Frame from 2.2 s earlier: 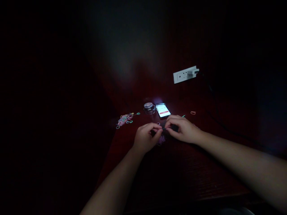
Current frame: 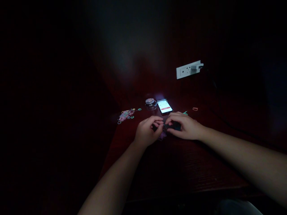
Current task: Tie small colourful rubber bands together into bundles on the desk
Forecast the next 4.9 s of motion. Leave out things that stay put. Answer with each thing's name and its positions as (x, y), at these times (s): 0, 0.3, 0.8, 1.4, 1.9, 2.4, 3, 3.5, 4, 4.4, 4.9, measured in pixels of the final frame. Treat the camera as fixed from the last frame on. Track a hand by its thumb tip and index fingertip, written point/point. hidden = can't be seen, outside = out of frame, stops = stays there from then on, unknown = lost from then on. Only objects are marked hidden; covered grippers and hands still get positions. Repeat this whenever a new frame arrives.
small blue rubber band: (165, 126) (165, 124) (165, 124) (165, 125) (165, 125) (166, 126) (166, 125) (168, 125) (179, 123) (176, 126) (177, 128)
left hand: (161, 125)/(163, 121) (161, 125)/(163, 121) (162, 125)/(163, 121) (161, 125)/(163, 121) (161, 127)/(164, 123) (165, 129)/(165, 126) (163, 129)/(164, 130) (162, 129)/(165, 130) (162, 129)/(163, 129) (171, 142)/(173, 135) (177, 149)/(178, 132)
right hand: (169, 130)/(167, 126) (168, 127)/(168, 127) (169, 125)/(168, 126) (169, 124)/(170, 127) (170, 124)/(171, 126) (169, 125)/(170, 127) (169, 126)/(168, 126) (172, 122)/(172, 124) (183, 124)/(182, 125) (180, 125)/(180, 127) (180, 125)/(177, 128)

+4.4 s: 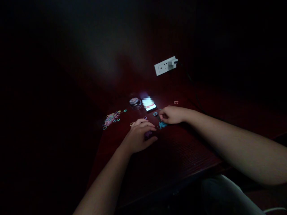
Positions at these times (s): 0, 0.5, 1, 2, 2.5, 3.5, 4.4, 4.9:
small green rubber band: (118, 120) (118, 120) (118, 120) hidden hidden (149, 125) stops
left hand: (156, 138)/(157, 131) (162, 144)/(162, 128) (142, 128)/(140, 121) (126, 123)/(121, 120) (124, 125)/(126, 122) (146, 127)/(147, 123) (149, 125)/(151, 122) (148, 125)/(149, 125)
right hand: (164, 120)/(164, 122) (163, 121)/(162, 124) (161, 116)/(160, 118) (158, 114)/(159, 117) (163, 103)/(160, 105) (154, 120)/(151, 118) (152, 123)/(154, 125) (151, 124)/(155, 126)

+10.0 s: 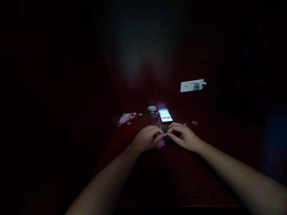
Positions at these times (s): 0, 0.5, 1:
small green rubber band: (165, 135) (183, 118) (184, 123)
left hand: (163, 136)/(163, 136) (158, 133)/(158, 134) (156, 133)/(156, 133)
right hand: (169, 134)/(169, 135) (184, 117)/(184, 119) (186, 122)/(185, 122)

